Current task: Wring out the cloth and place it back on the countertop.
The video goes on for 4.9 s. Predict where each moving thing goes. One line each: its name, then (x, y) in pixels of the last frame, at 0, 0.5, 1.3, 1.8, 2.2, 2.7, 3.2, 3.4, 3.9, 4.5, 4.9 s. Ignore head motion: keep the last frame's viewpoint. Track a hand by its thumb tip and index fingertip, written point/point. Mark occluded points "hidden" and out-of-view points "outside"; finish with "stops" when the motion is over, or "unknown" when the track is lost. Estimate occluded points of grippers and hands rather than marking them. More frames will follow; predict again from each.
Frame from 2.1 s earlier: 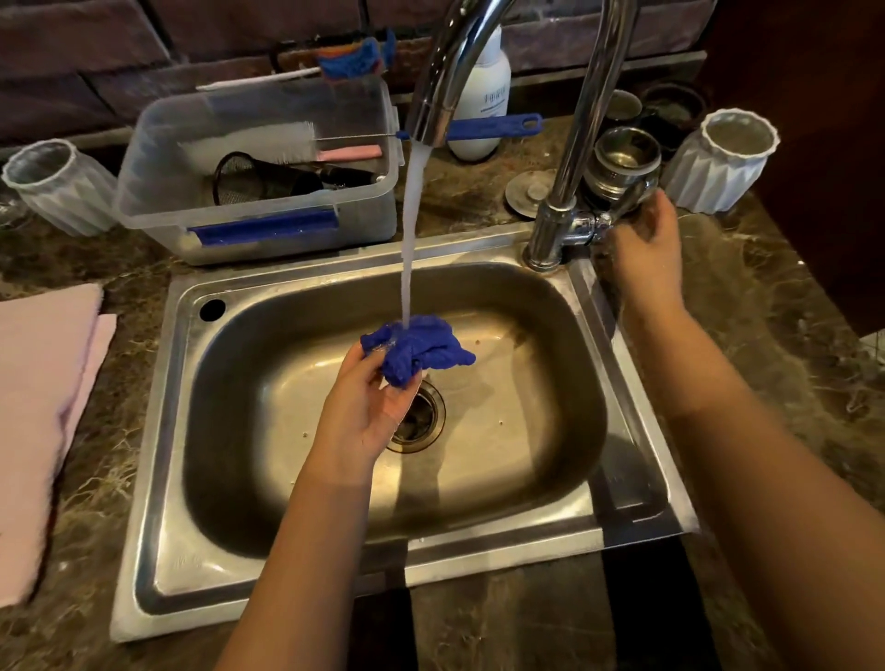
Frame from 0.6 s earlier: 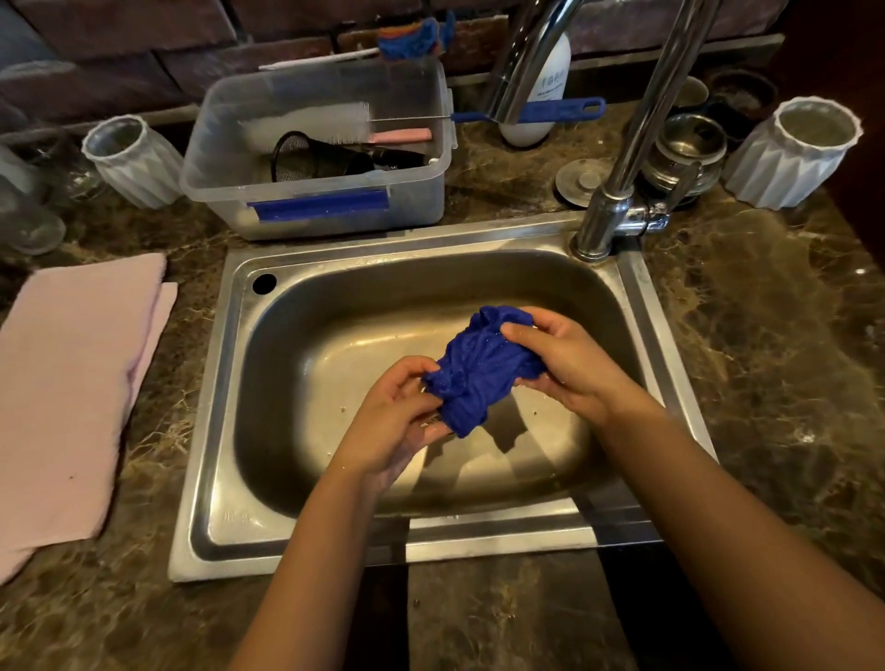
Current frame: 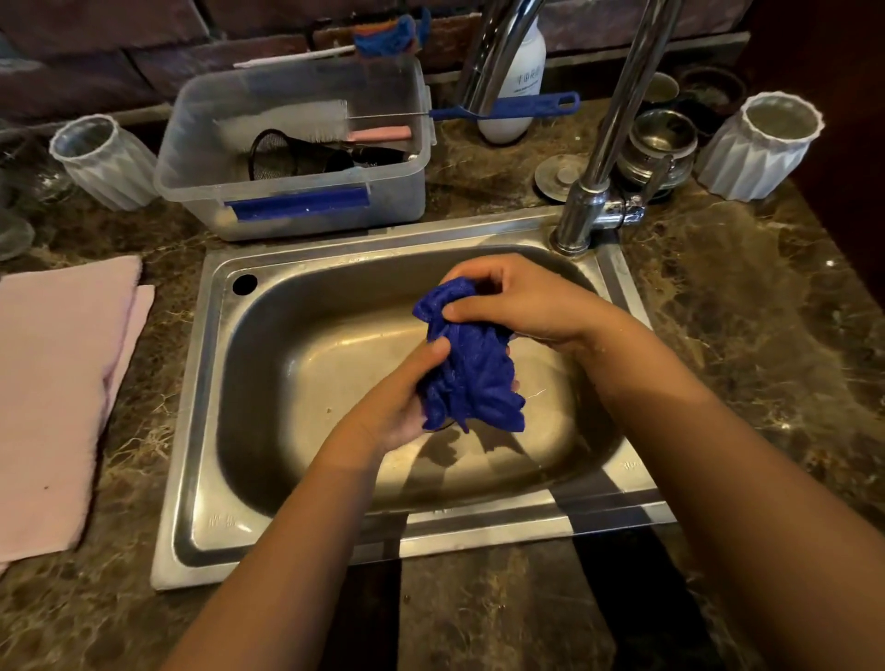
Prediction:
blue cloth: (469, 360) (459, 376) (436, 390) (465, 397) (470, 367) (466, 386) (476, 423) (475, 424) (445, 376) (481, 400) (471, 390)
left hand: (463, 343)/(491, 337) (503, 406)/(526, 388) (469, 395)/(466, 410) unknown
right hand: (441, 309)/(429, 303) (433, 334)/(425, 332) (497, 397)/(477, 303) (451, 347)/(442, 324) (482, 377)/(474, 347) (481, 431)/(488, 418) (489, 455)/(494, 440) (488, 455)/(497, 445) (473, 410)/(475, 325) (476, 353)/(466, 337) (485, 389)/(474, 366)

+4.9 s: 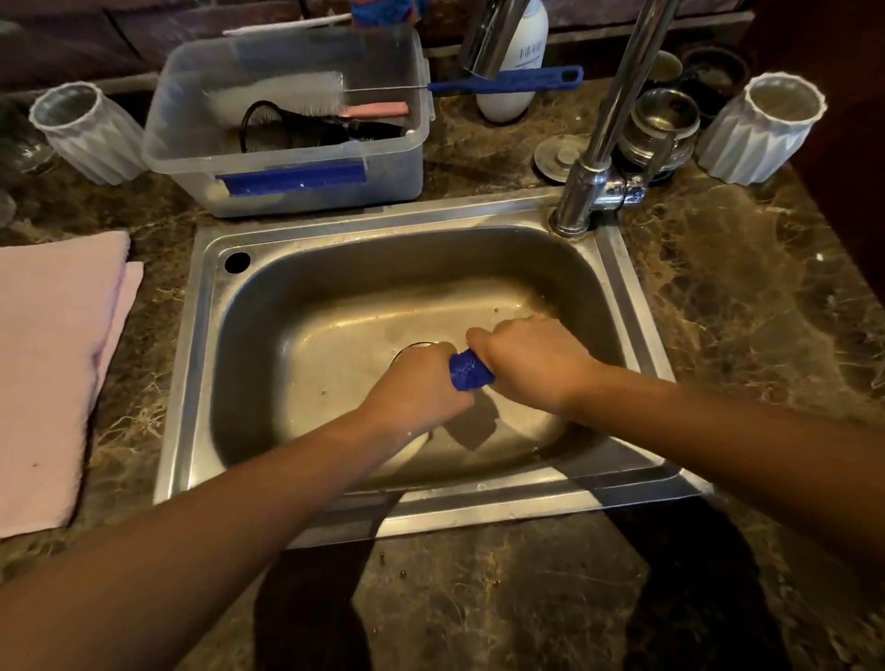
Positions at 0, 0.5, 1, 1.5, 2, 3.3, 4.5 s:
blue cloth: (469, 369) (456, 388) (442, 381) (444, 363) (433, 384) (502, 398) (504, 442)
left hand: (472, 392)/(463, 381) (445, 380)/(453, 357) (439, 372)/(442, 345) (452, 341)/(448, 327) (432, 362)/(423, 361) (472, 387)/(484, 368) (475, 417)/(490, 412)
right hand: (483, 369)/(473, 346) (447, 428)/(456, 415) (441, 419)/(437, 409) (434, 393)/(449, 396) (422, 414)/(431, 413) (526, 336)/(540, 318) (518, 419)/(509, 391)

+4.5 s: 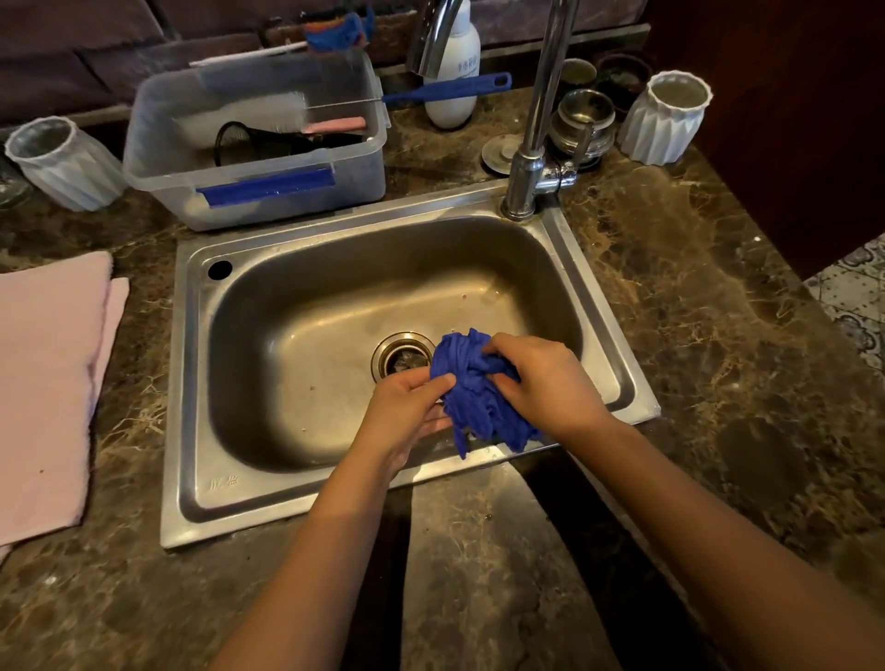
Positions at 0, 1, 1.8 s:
blue cloth: (480, 392) (695, 263) (673, 248)
left hand: (453, 374)/(465, 368) (503, 387)/(476, 360) (500, 390)/(478, 357)
right hand: (489, 369)/(480, 347) (724, 248)/(702, 224) (675, 261)/(666, 220)

